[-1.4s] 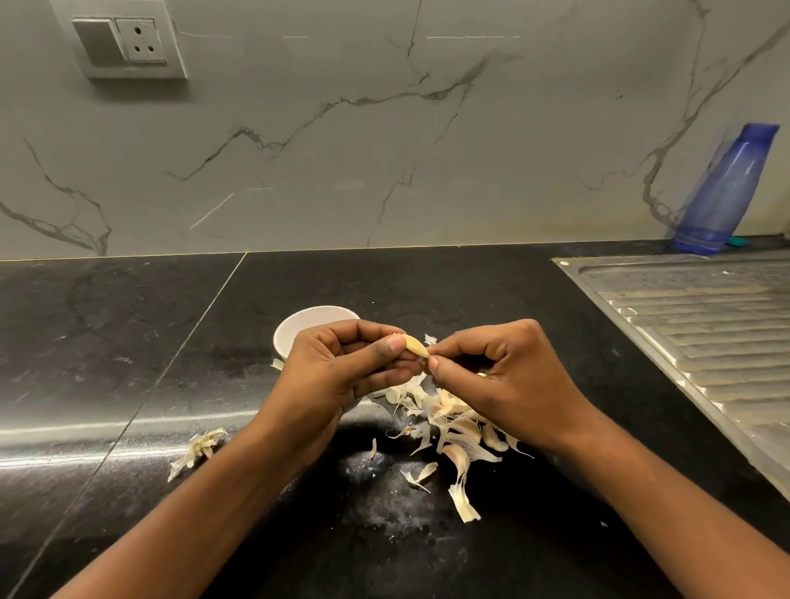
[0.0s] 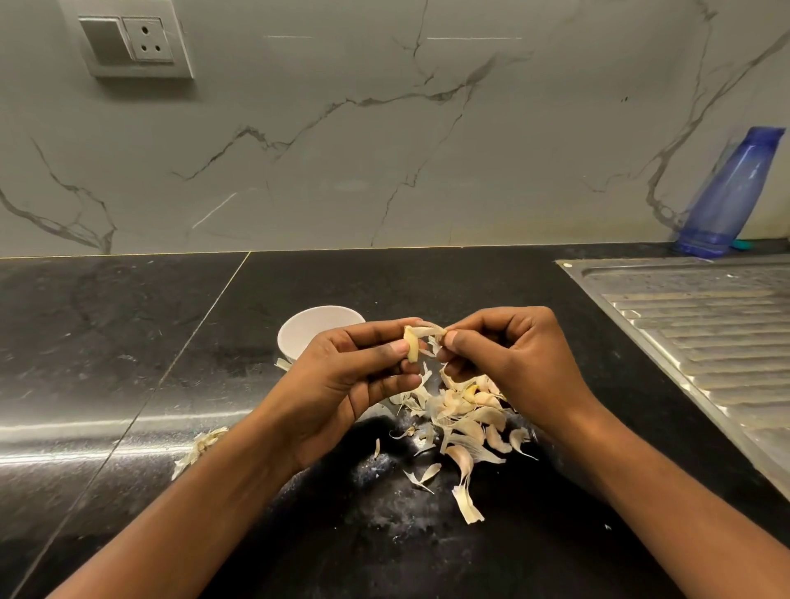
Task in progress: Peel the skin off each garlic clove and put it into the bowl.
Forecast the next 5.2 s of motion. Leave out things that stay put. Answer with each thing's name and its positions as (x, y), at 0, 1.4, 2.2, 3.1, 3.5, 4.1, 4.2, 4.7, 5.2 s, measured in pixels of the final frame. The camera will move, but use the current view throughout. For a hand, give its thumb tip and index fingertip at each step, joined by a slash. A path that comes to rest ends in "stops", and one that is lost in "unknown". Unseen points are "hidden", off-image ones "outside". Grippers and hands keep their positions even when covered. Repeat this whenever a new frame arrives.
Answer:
small slender garlic clove: (411, 343) (421, 348) (414, 352) (412, 351) (419, 352) (427, 369) (426, 365) (423, 356) (424, 363)
left hand: (403, 353)/(423, 331) (408, 359)/(420, 337) (404, 363)/(415, 336) (404, 363)/(417, 339) (415, 368)/(419, 344) (419, 379)/(427, 354) (416, 377)/(426, 351) (413, 365)/(419, 351) (412, 370)/(418, 355)
right hand: (454, 337)/(444, 342) (427, 362)/(426, 357) (432, 361)/(436, 358) (441, 349)/(445, 356) (431, 359)/(427, 355) (440, 365)/(439, 369) (440, 362)/(439, 366) (443, 353)/(443, 360) (446, 353)/(440, 359)

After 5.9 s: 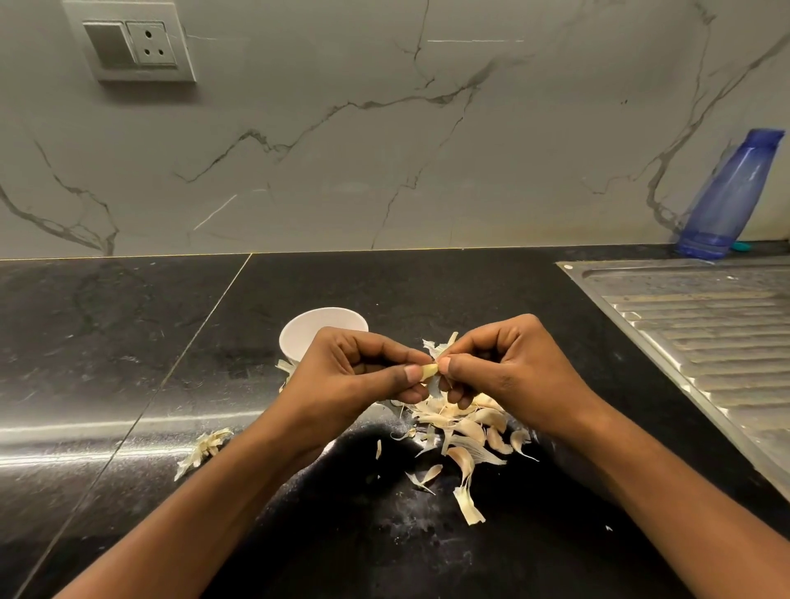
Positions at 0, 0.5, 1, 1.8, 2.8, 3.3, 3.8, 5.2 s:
small slender garlic clove: (428, 371) (369, 323) (334, 340) hidden hidden hidden hidden hidden
curved garlic clove with papery skin: hidden hidden hidden (484, 418) (440, 373) (439, 361) (432, 364) (424, 355)
left hand: (415, 376)/(424, 360) (368, 327)/(365, 315) (330, 339)/(331, 327) (431, 390)/(435, 384) (446, 381)/(442, 361) (427, 373)/(434, 355) (424, 374)/(428, 356) (409, 365)/(419, 347)
right hand: (448, 362)/(442, 371) (455, 350)/(447, 342) (449, 368)/(436, 362) (492, 428)/(490, 413) (466, 370)/(448, 360) (459, 364)/(447, 346) (444, 366)/(438, 357) (467, 358)/(442, 352)

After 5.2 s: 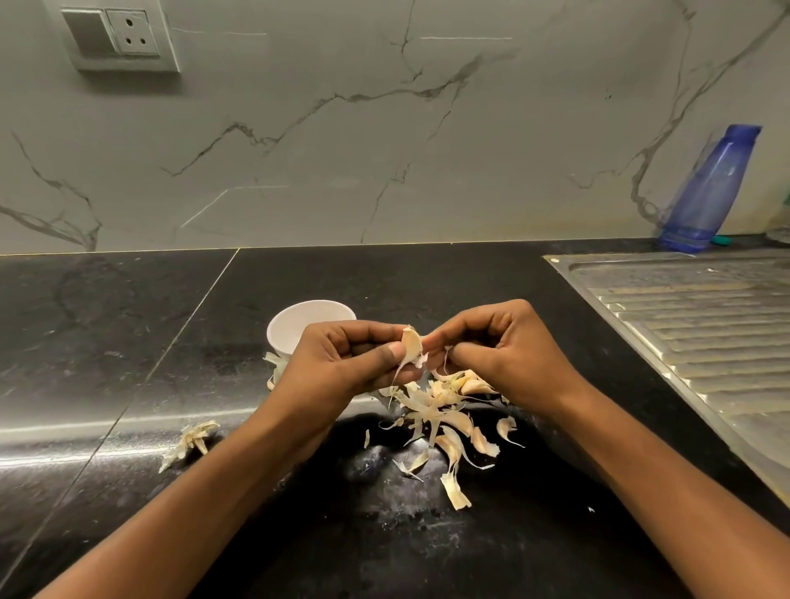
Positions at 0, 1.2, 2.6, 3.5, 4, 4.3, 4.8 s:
curved garlic clove with papery skin: (411, 345) (417, 358) (416, 362) (414, 350) (405, 340) (402, 338) (413, 349)
left hand: (397, 355)/(407, 336) (414, 371)/(423, 350) (406, 366)/(419, 348) (412, 361)/(417, 341) (394, 349)/(405, 332) (392, 343)/(403, 326) (406, 358)/(410, 347)
right hand: (454, 348)/(429, 342) (425, 359)/(428, 359) (419, 359)/(427, 365) (427, 350)/(425, 351) (443, 347)/(443, 341) (458, 357)/(452, 356) (436, 350)/(430, 352)

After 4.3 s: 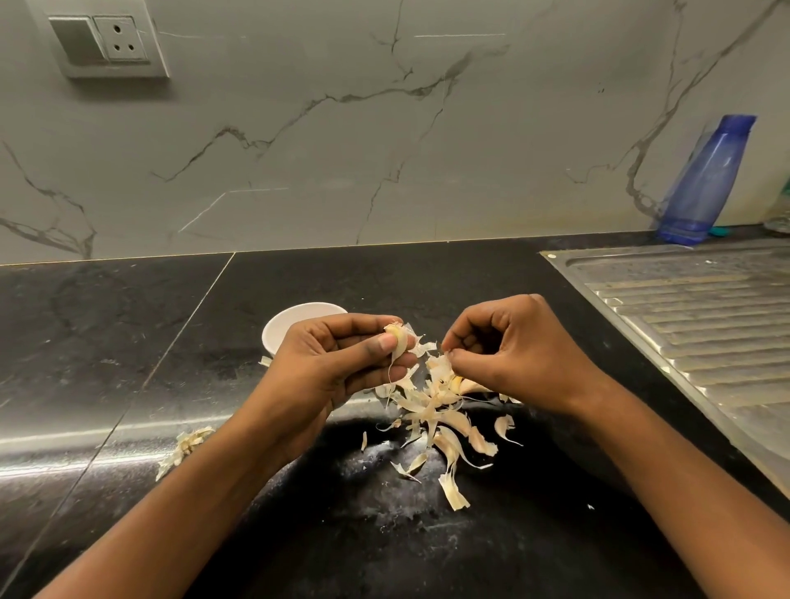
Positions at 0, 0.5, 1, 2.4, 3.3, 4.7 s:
curved garlic clove with papery skin: (396, 340) (408, 350) (408, 356) (408, 355) (411, 355) (418, 353)
left hand: (386, 345)/(398, 327) (401, 360)/(405, 348) (408, 368)/(406, 354) (403, 362)/(404, 345) (407, 361)/(408, 343) (406, 359)/(420, 336)
right hand: (454, 357)/(447, 355) (431, 351)/(425, 352) (423, 362)/(420, 359) (429, 360)/(419, 355) (424, 360)/(421, 355) (443, 351)/(437, 343)

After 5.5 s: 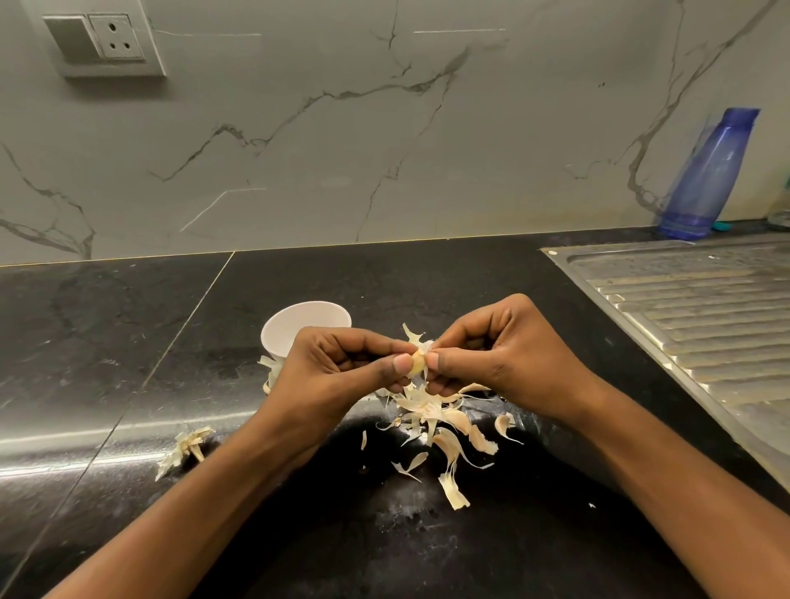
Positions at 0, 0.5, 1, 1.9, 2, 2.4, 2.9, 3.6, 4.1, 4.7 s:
curved garlic clove with papery skin: (417, 362) (408, 345) (411, 348) (443, 453) (443, 453) (443, 453) (447, 452) (411, 362) (401, 355) (404, 342)
left hand: (402, 365)/(409, 350) (392, 348)/(407, 331) (398, 352)/(407, 337) (403, 371)/(410, 345) (396, 372)/(402, 347) (423, 443)/(436, 419) (450, 466)/(455, 439) (404, 350)/(399, 368) (392, 343)/(398, 359) (385, 333)/(402, 324)
right hand: (434, 359)/(428, 357) (430, 351)/(420, 342) (423, 353)/(424, 344) (423, 355)/(421, 350) (430, 356)/(429, 348) (454, 357)/(452, 370) (452, 376)/(445, 364) (431, 370)/(420, 363) (414, 356)/(406, 354) (440, 327)/(426, 328)

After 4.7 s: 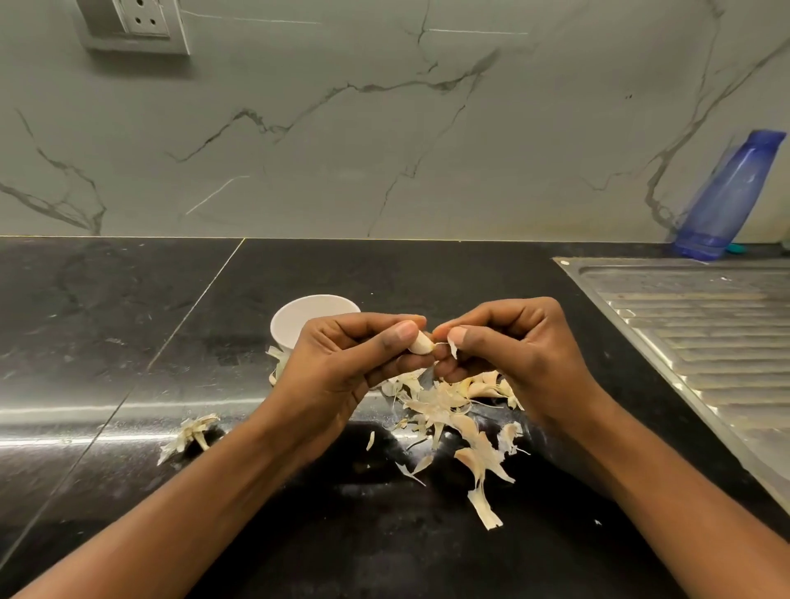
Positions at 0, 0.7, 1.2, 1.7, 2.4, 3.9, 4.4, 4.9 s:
curved garlic clove with papery skin: (420, 343) (426, 351) (429, 347) (426, 363) (426, 363) (425, 354) stops
left hand: (402, 333)/(418, 325) (406, 344)/(420, 323) (415, 360)/(423, 329) (422, 367)/(422, 342) (421, 368)/(423, 342) (417, 362)/(423, 322) stops
right hand: (457, 331)/(442, 331) (447, 368)/(438, 351) (452, 350)/(439, 345) (433, 372)/(433, 380) (437, 373)/(435, 377) (439, 359)/(435, 360) (450, 355)/(437, 358) (445, 359)/(438, 363)

